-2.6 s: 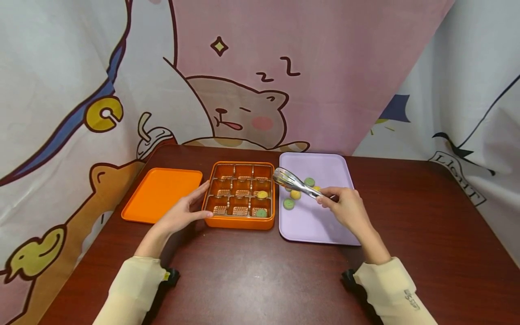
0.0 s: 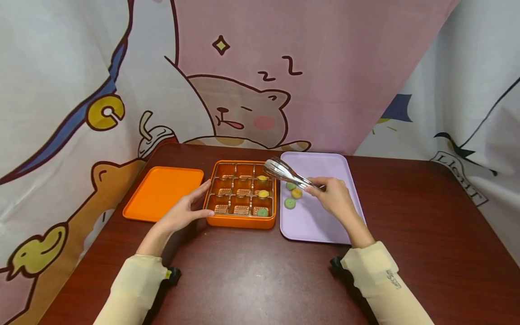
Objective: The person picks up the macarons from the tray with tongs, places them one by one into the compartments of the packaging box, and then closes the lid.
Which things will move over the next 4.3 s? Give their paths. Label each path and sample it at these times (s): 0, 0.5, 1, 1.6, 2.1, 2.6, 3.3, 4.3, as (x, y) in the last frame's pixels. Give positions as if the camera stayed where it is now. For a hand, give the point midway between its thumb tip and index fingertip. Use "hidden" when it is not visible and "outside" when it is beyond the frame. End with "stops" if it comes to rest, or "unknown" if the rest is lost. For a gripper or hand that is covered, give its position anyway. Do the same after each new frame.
metal tongs: (293, 177) (308, 185) (317, 192) (322, 200) (324, 202) (322, 200) (299, 196) (267, 208)
right hand: (313, 184) (328, 195) (338, 204) (344, 213) (346, 215) (344, 212) (321, 208) (288, 217)

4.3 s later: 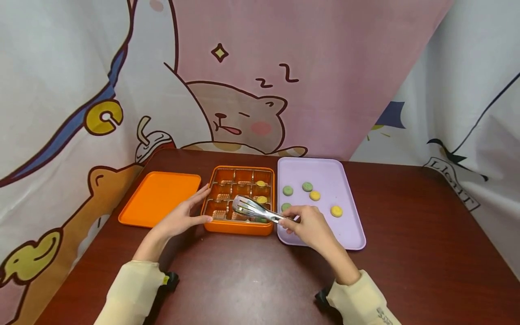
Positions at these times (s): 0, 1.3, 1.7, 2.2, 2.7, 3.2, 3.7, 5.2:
metal tongs: (265, 212) (352, 207) (365, 224) (363, 224) (359, 221) (354, 215) (349, 212) (324, 204)
yellow macaron: (336, 210) (336, 210) (336, 210) (330, 209) (327, 205) (323, 201) (322, 199) (295, 187)
right hand: (285, 221) (373, 224) (391, 240) (387, 241) (382, 237) (375, 230) (373, 227) (343, 217)

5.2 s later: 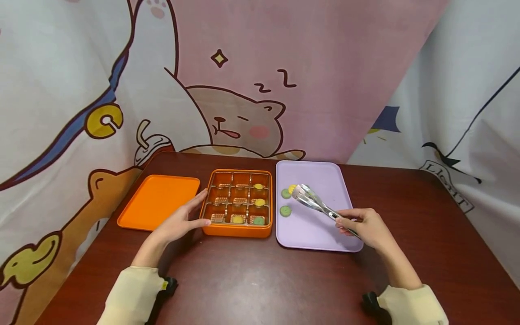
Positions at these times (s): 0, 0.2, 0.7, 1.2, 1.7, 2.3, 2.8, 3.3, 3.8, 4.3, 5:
metal tongs: (322, 206) (311, 203) (284, 200) (271, 200) (281, 199) (309, 206) (315, 217) (316, 218) (315, 221) (312, 211) (293, 193)
yellow macaron: (293, 190) (282, 188) (255, 187) (238, 199) stops
green macaron: (285, 210) (285, 210) (285, 210) (285, 210) (285, 210) (285, 210) (285, 210) (285, 210) (285, 211) (283, 200) (265, 181)
right hand: (341, 219) (330, 216) (303, 210) (290, 208) (301, 209) (326, 216) (334, 228) (334, 231) (333, 231) (330, 222) (310, 203)

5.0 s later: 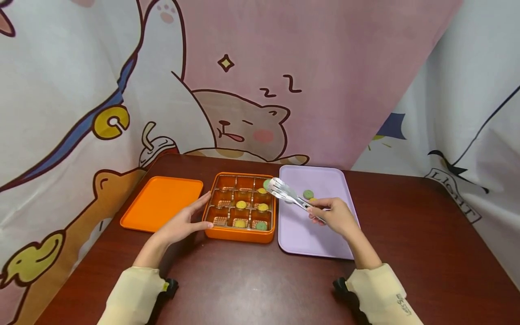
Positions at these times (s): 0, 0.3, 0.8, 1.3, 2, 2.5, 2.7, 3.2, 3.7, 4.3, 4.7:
metal tongs: (297, 198) (282, 193) (276, 191) (276, 191) (294, 189) (309, 192) (315, 194) (330, 201) (341, 209) (345, 212) (340, 214)
green macaron: (268, 185) (255, 181) (248, 179) (243, 189) stops
right hand: (313, 208) (298, 202) (289, 199) (291, 198) (309, 197) (324, 202) (330, 204) (347, 212) (357, 219) (361, 223) (359, 225)

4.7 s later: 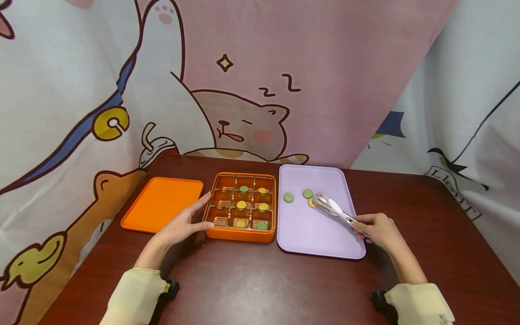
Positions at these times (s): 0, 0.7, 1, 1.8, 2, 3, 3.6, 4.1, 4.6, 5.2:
metal tongs: (340, 213) (335, 214) (330, 210) (280, 207) (268, 208) (266, 203) (314, 197) (316, 207) (313, 210) (311, 203)
yellow macaron: (313, 202) (309, 202) (300, 198) (246, 199) (235, 202) (221, 222) stops
right hand: (359, 224) (356, 225) (347, 222) (297, 215) (286, 216) (284, 211) (328, 206) (329, 217) (328, 220) (326, 212)

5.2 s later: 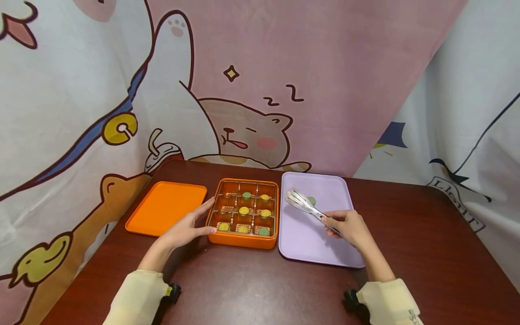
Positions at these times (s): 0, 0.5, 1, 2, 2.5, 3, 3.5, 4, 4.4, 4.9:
metal tongs: (313, 209) (292, 203) (262, 204) (254, 203) (276, 192) (304, 192) (328, 200) (335, 211) (333, 215) (327, 210)
green macaron: (290, 197) (268, 191) (238, 195) (225, 210) stops
right hand: (327, 219) (308, 212) (276, 211) (266, 211) (291, 202) (318, 201) (340, 210) (350, 221) (348, 224) (342, 220)

